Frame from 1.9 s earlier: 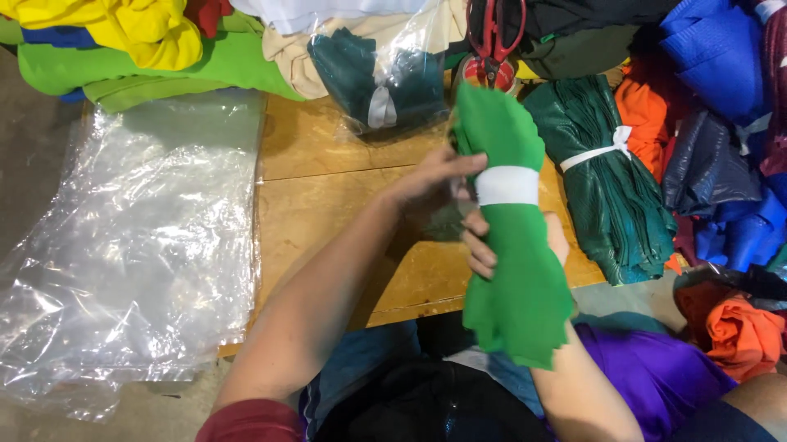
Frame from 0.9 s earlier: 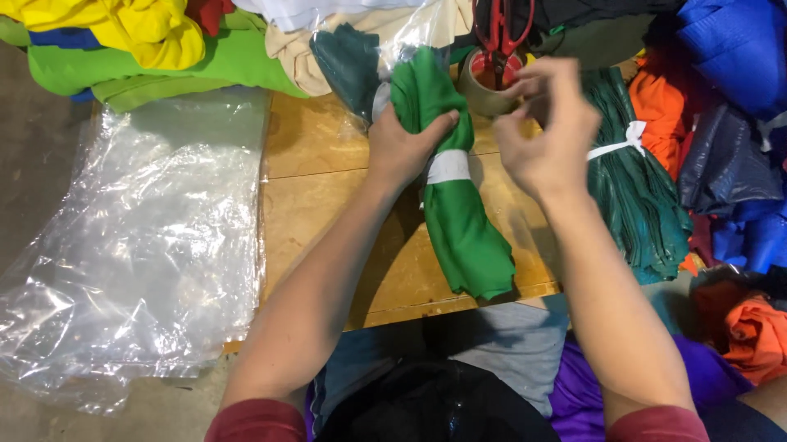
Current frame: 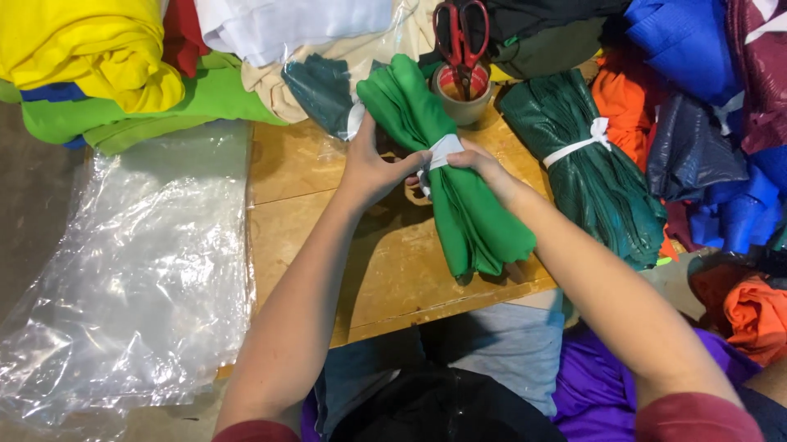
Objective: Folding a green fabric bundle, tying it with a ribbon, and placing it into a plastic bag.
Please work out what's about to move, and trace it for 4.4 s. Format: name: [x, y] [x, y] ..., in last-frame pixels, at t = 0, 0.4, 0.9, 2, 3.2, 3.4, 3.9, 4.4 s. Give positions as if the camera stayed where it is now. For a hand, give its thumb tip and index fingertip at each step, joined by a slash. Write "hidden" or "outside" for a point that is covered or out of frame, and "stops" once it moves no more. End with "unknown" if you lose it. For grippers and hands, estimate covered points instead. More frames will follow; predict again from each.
bright green fabric bundle with white ribbon: [445, 167] [446, 166] [448, 167] [460, 170] [459, 167] [456, 169] [459, 166] [480, 207]
left hand: [429, 149]/[394, 109] [436, 154]/[391, 123] [437, 152]/[398, 121] [436, 163]/[412, 125] [444, 155]/[446, 151] [439, 151]/[437, 148] [440, 146]/[439, 145] [465, 182]/[475, 160]
right hand: [440, 168]/[425, 142] [442, 166]/[431, 152] [440, 158]/[436, 157] [453, 153]/[435, 167] [469, 145]/[447, 147] [465, 147]/[447, 156] [466, 141]/[443, 155] [465, 192]/[442, 178]

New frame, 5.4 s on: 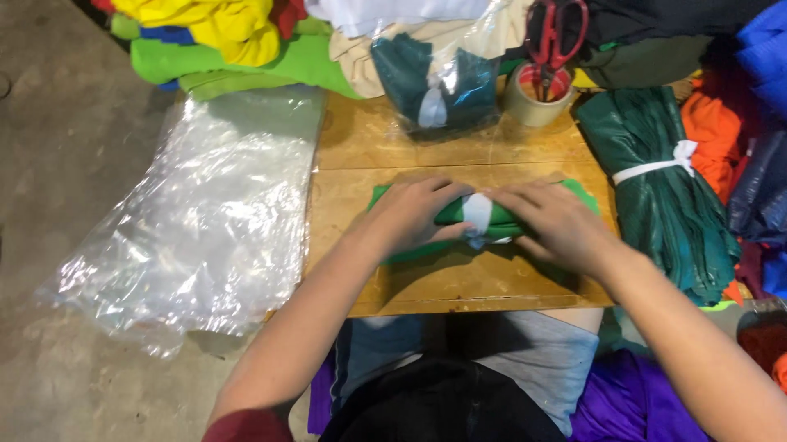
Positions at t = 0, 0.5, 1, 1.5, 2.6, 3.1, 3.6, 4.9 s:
bright green fabric bundle with white ribbon: [482, 217] [485, 215] [498, 216] [498, 216] [501, 216] [603, 181] [515, 207] [514, 194]
clear plastic bag holding a dark teal fabric bundle: [435, 71] [435, 71] [435, 71] [433, 70] [436, 86] [437, 88] [440, 90] [445, 162]
left hand: [468, 225]/[469, 192] [486, 264]/[480, 177] [494, 194]/[484, 153] [420, 104]/[377, 82] [429, 96]/[403, 90] [429, 98]/[403, 89] [431, 98]/[408, 100] [377, 187]/[408, 141]
right hand: [514, 239]/[492, 195] [531, 227]/[531, 171] [499, 90]/[485, 70] [490, 136]/[477, 129] [500, 250]/[461, 174] [589, 185]/[596, 113] [498, 213]/[484, 163] [502, 200]/[513, 153]

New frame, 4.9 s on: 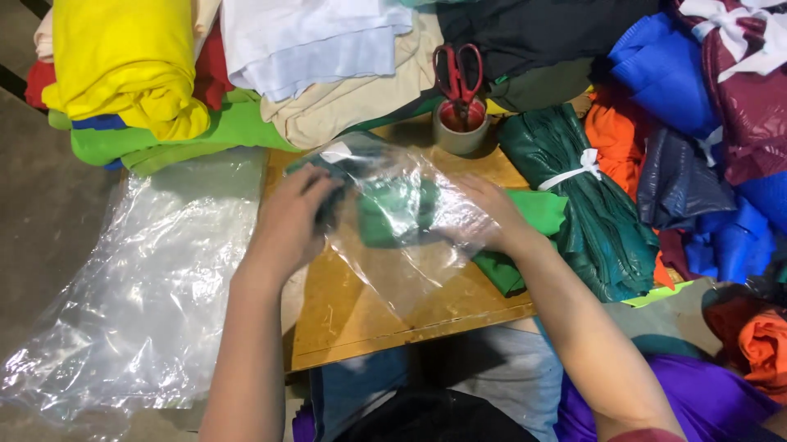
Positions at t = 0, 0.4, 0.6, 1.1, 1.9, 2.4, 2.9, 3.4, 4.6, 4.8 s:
bright green fabric bundle with white ribbon: [455, 219] [451, 218] [451, 214] [453, 215] [461, 212] [467, 216] [464, 213] [464, 175] [413, 154] [399, 149]
clear plastic bag holding a dark teal fabric bundle: [375, 203] [374, 215] [374, 213] [345, 223] [320, 227] stops
left hand: [316, 235]/[338, 189] [333, 163]/[327, 140] [342, 167]/[319, 149] [330, 158]/[309, 127] [426, 198]/[434, 188] [428, 194]/[419, 170] [383, 175]/[401, 180] [447, 204]/[415, 136] [386, 178]/[357, 132] [372, 179]/[345, 134]
right hand: [441, 227]/[442, 184] [434, 231]/[433, 185] [437, 228]/[437, 185] [459, 232]/[427, 182] [371, 225]/[385, 210] [518, 169]/[503, 129] [466, 225]/[460, 180] [468, 193]/[462, 152] [423, 157]/[459, 123] [410, 166]/[450, 134]

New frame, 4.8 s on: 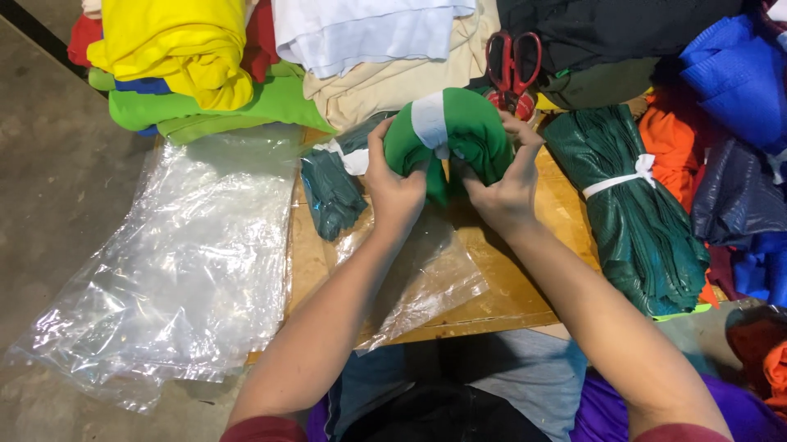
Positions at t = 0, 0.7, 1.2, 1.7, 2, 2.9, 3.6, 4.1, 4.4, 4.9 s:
bright green fabric bundle with white ribbon: [445, 138] [455, 141] [438, 135] [495, 124] [509, 116] [525, 102] [540, 187] [535, 194] [533, 194] [545, 192]
clear plastic bag holding a dark teal fabric bundle: [365, 217] [365, 217] [365, 217] [365, 217] [365, 217] [386, 207] [394, 215] [391, 197] [390, 198] [402, 197]
left hand: [416, 167]/[394, 118] [433, 160]/[411, 125] [429, 145]/[394, 128] [487, 188]/[439, 120] [484, 180]/[456, 113] [459, 231]/[461, 220] [457, 291]/[454, 261] [472, 289]/[460, 245] [467, 277]/[460, 246] [462, 264]/[460, 248]
right hand: [459, 157]/[508, 126] [476, 145]/[509, 126] [430, 191]/[444, 166] [466, 175]/[491, 132] [473, 174]/[508, 123] [490, 143]/[526, 118] [513, 224]/[538, 198] [511, 231]/[536, 199] [505, 228]/[533, 203] [516, 230]/[542, 207]

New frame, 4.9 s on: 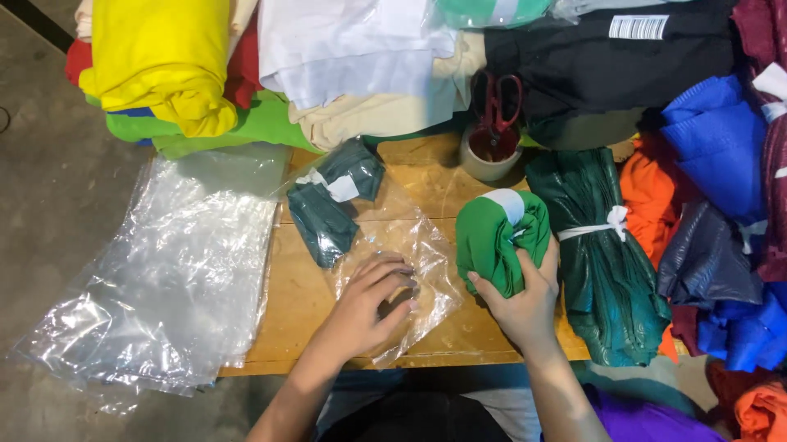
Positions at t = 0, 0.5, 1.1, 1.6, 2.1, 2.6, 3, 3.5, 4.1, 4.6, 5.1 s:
bright green fabric bundle with white ribbon: [503, 239] [505, 240] [501, 242] [498, 244] [500, 240] [503, 241] [506, 244] [471, 239] [473, 240] [473, 242] [502, 212]
clear plastic bag holding a dark teal fabric bundle: [363, 236] [361, 235] [360, 240] [352, 247] [359, 235] [360, 230] [357, 228] [372, 226] stops
left hand: [414, 304]/[416, 287] [415, 311]/[416, 295] [412, 310]/[412, 296] [397, 311]/[403, 292] [416, 284]/[418, 272] [422, 278]/[420, 260] [422, 312]/[422, 257] [430, 291]/[429, 263] [423, 286]/[420, 266] [415, 281]/[418, 271] [437, 286]/[432, 249]
right hand: [472, 273]/[499, 253] [474, 272]/[501, 254] [471, 275]/[499, 254] [467, 275]/[494, 252] [471, 278]/[500, 254] [475, 277]/[508, 257] [481, 277]/[508, 254] [465, 286]/[482, 251] [462, 282]/[479, 245] [461, 281]/[482, 249] [493, 251]/[513, 223]

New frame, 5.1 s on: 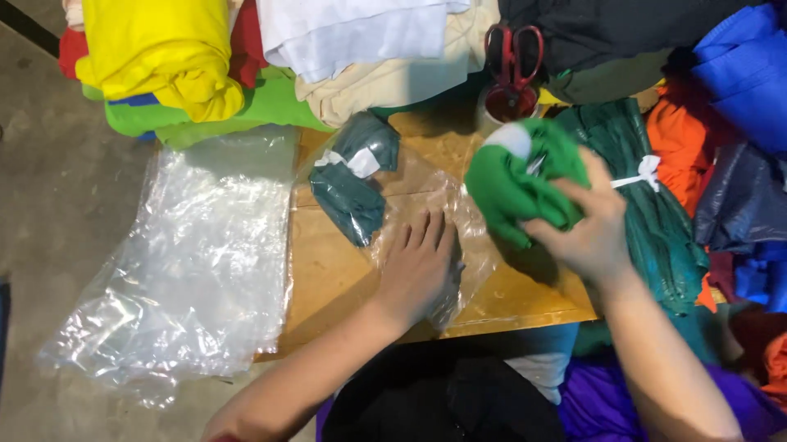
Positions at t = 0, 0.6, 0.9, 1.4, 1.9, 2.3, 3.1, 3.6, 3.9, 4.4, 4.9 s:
bright green fabric bundle with white ribbon: [526, 178] [597, 139] [606, 180] [552, 226] [544, 227] [548, 219] [545, 222] [534, 219] [509, 207] [518, 216] [505, 218]
clear plastic bag holding a dark teal fabric bundle: [386, 206] [410, 191] [409, 185] [412, 183] [412, 185] [413, 184] [423, 182] [427, 185] stops
left hand: [460, 262]/[451, 226] [518, 241]/[497, 228] [509, 214]/[489, 221] [493, 202]/[500, 203] [503, 202]/[499, 199] [529, 209]/[523, 205] [515, 281]/[559, 180] [530, 277]/[560, 188] [526, 277]/[570, 194] [509, 278]/[553, 193] [509, 236]/[502, 161]
right hand: [519, 220]/[539, 189] [589, 184]/[606, 150] [625, 231]/[620, 166] [573, 258]/[554, 227] [554, 259]/[548, 230] [535, 249]/[538, 223] [541, 255]/[571, 187] [538, 262]/[564, 205] [513, 256]/[536, 215] [517, 261]/[540, 204] [511, 273]/[521, 220]

